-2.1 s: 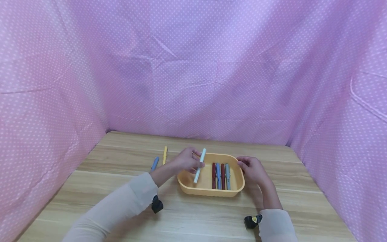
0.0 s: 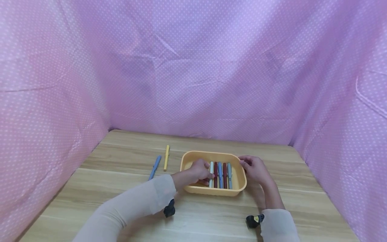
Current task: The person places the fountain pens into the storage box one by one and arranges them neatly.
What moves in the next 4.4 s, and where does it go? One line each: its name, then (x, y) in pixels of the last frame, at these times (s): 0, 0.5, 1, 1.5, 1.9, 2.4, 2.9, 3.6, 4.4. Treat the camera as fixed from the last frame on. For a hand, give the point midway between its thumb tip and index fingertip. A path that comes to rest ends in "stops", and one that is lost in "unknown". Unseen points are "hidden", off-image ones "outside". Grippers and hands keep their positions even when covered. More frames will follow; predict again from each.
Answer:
left hand: (211, 175) (211, 175) (207, 167) (197, 157) (187, 153) (173, 151) (160, 155) (153, 166) (153, 171)

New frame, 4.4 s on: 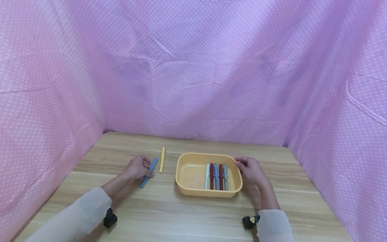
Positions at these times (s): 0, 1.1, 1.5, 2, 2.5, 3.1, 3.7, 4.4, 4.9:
blue fountain pen: (149, 173) (148, 164) (150, 160) (153, 155) (158, 153) (166, 154) (177, 154) (188, 159) (195, 164)
left hand: (149, 171) (147, 162) (148, 158) (150, 150) (155, 150) (163, 150) (174, 151) (186, 156) (194, 162)

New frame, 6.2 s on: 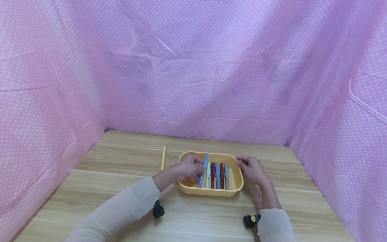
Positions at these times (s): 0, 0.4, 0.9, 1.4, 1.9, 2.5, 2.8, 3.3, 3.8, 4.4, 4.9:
left hand: (203, 171) (203, 175) (203, 176) (204, 177) (203, 176) (202, 174) (202, 172) (199, 164) (191, 154) (180, 148) (171, 147)

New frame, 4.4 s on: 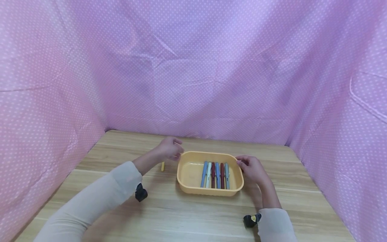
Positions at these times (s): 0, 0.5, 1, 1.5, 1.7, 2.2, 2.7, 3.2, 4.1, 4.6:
yellow fountain pen: (163, 159) (163, 159) (163, 159) (163, 159) (164, 158) (164, 158) (164, 158) (166, 152) (168, 147) (173, 149)
left hand: (181, 148) (172, 147) (165, 149) (164, 153) (163, 154) (163, 157) (162, 158) (165, 152) (168, 146) (174, 148)

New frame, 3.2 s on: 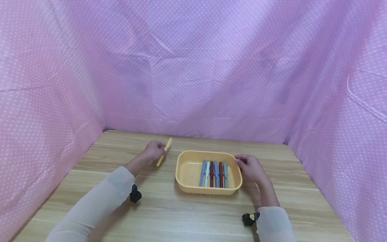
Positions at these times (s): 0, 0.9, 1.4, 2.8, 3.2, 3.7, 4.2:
yellow fountain pen: (164, 152) (166, 146) (172, 148) (194, 160) (198, 168) (198, 171) (197, 172)
left hand: (164, 152) (166, 145) (172, 147) (194, 159) (200, 167) (200, 171) (199, 172)

